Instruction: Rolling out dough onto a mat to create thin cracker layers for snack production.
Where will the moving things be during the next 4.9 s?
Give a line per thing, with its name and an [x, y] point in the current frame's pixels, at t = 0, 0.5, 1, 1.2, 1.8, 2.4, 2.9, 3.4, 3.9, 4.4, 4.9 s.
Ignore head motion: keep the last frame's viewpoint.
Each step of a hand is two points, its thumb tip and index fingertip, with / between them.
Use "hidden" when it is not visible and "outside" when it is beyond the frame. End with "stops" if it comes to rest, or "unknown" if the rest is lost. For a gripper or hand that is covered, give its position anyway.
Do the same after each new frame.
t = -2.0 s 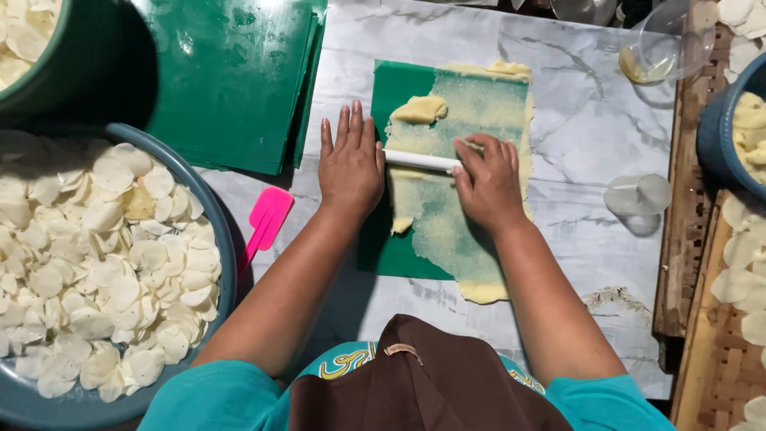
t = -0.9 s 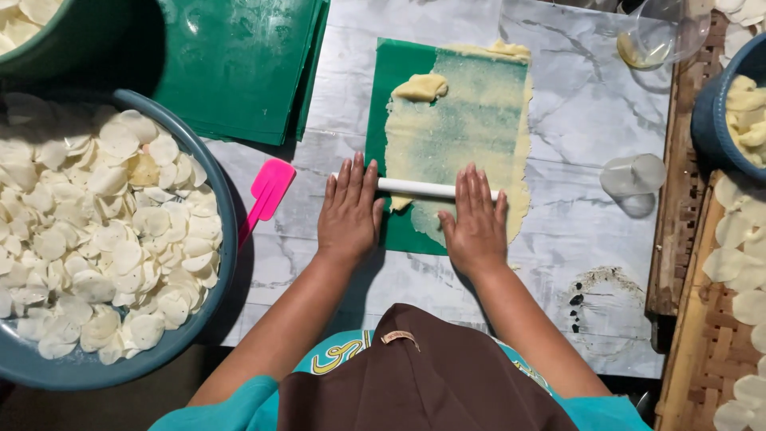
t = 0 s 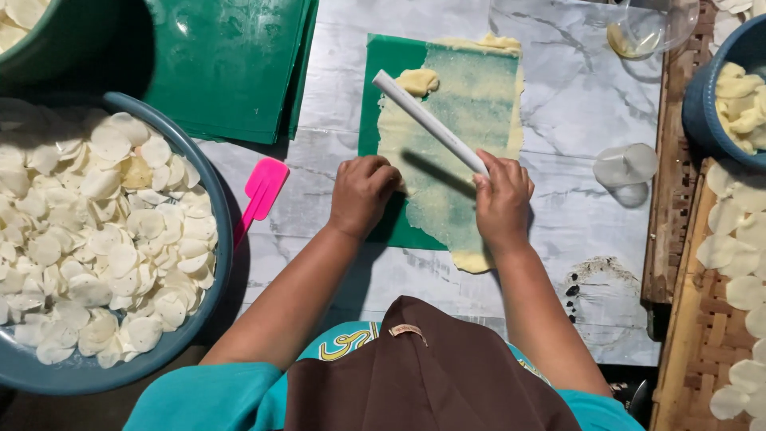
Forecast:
white rolling pin: [437, 128] [402, 184] [404, 183] [403, 165] [408, 199] [415, 159] [406, 204] [412, 171] [408, 111] [405, 125] [413, 86]
left hand: [399, 185]/[397, 178] [371, 156]/[362, 120] [375, 163]/[363, 128] [377, 127]/[362, 89] [372, 170]/[358, 135] [381, 98]/[361, 59] [376, 194]/[359, 155] [374, 176]/[374, 146] [381, 49]/[369, 10] [379, 94]/[366, 53] [373, 64]/[363, 22]
right hand: [474, 178]/[478, 152] [439, 201]/[437, 175] [426, 192]/[445, 158] [427, 144]/[450, 114] [434, 176]/[447, 147] [443, 114]/[467, 76] [433, 206]/[440, 172] [441, 195]/[448, 164] [432, 64]/[454, 26] [435, 135]/[431, 111] [438, 91]/[456, 54]

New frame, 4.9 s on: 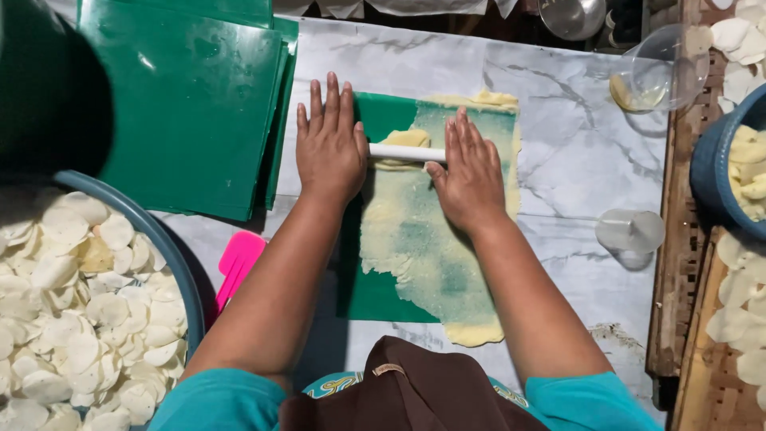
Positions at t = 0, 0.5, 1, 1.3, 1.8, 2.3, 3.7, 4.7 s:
white rolling pin: [402, 152] [401, 170] [399, 142] [400, 165] [394, 191] [397, 204] [392, 290] [406, 165]
left hand: [359, 127]/[347, 84] [364, 159]/[348, 118] [361, 111]/[344, 69] [358, 136]/[341, 97] [358, 167]/[339, 130] [366, 149]/[343, 110] [352, 287]/[339, 250] [375, 129]/[352, 95]
right hand: [429, 161]/[449, 119] [425, 195]/[451, 153] [421, 134]/[453, 95] [440, 144]/[464, 113] [430, 182]/[444, 149] [427, 158]/[449, 122] [424, 300]/[442, 261] [433, 144]/[457, 105]

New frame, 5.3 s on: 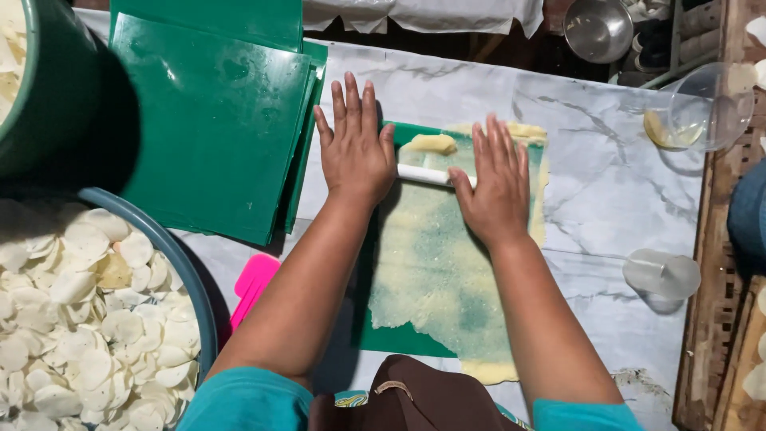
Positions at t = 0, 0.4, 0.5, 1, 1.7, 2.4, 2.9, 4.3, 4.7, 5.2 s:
white rolling pin: [427, 176] [436, 146] [434, 142] [438, 153] [439, 135] [437, 130] [442, 130] [427, 157] [422, 183] [414, 163]
small lump of yellow dough: [431, 144] [431, 144] [431, 144] [431, 144] [431, 144] [466, 82] [388, 174] [389, 177] hidden hidden
left hand: [390, 122]/[366, 80] [388, 97]/[364, 54] [390, 98]/[369, 55] [385, 112]/[365, 68] [389, 91]/[369, 42] [387, 76]/[367, 32] [389, 89]/[388, 61] [379, 146]/[368, 109] [372, 176]/[360, 140] [369, 131]/[354, 93]
right hand: [456, 165]/[474, 126] [475, 165]/[464, 136] [467, 164]/[466, 127] [442, 168]/[473, 124] [442, 131]/[449, 107] [480, 71]/[469, 75] [392, 170]/[397, 168] [434, 166]/[433, 135] [424, 196]/[425, 162] [406, 151]/[432, 105]

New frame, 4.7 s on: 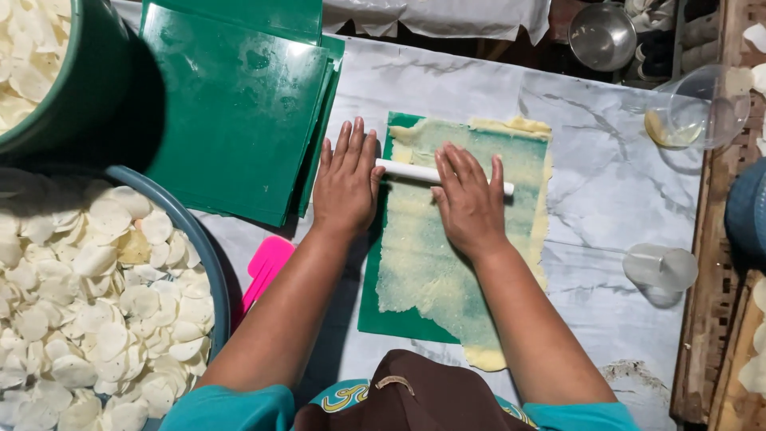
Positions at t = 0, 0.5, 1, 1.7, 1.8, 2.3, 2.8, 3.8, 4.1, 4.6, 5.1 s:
white rolling pin: [432, 175] [425, 155] [430, 140] [421, 168] [421, 172] [407, 214] [405, 238] [403, 293] [434, 273] [447, 289] [457, 337]
left hand: [385, 166]/[374, 132] [384, 124]/[371, 88] [386, 92]/[371, 54] [371, 125]/[359, 95] [374, 106]/[362, 67] [366, 196]/[354, 157] [362, 210]/[352, 174] [348, 290]/[357, 262] [377, 270]/[393, 257] [419, 258]/[410, 214] [408, 340]/[416, 315]
right hand: [434, 187]/[436, 154] [419, 143]/[444, 101] [430, 100]/[454, 65] [450, 138]/[470, 110] [452, 123]/[477, 94] [429, 217]/[442, 179] [438, 231]/[458, 195] [435, 312]/[436, 280] [483, 298]/[472, 275] [479, 278]/[493, 241] [525, 382]/[527, 368]

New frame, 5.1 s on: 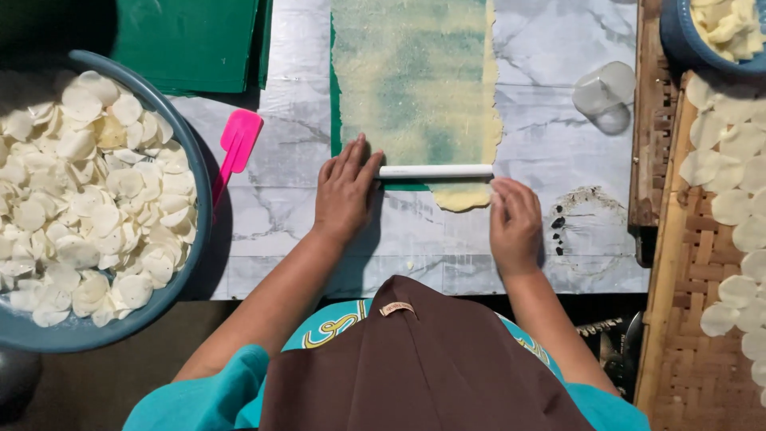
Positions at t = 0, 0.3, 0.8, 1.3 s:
right hand: [487, 202]/[487, 186] [449, 217]/[452, 202] [445, 219]/[453, 203] [450, 226]/[463, 227]

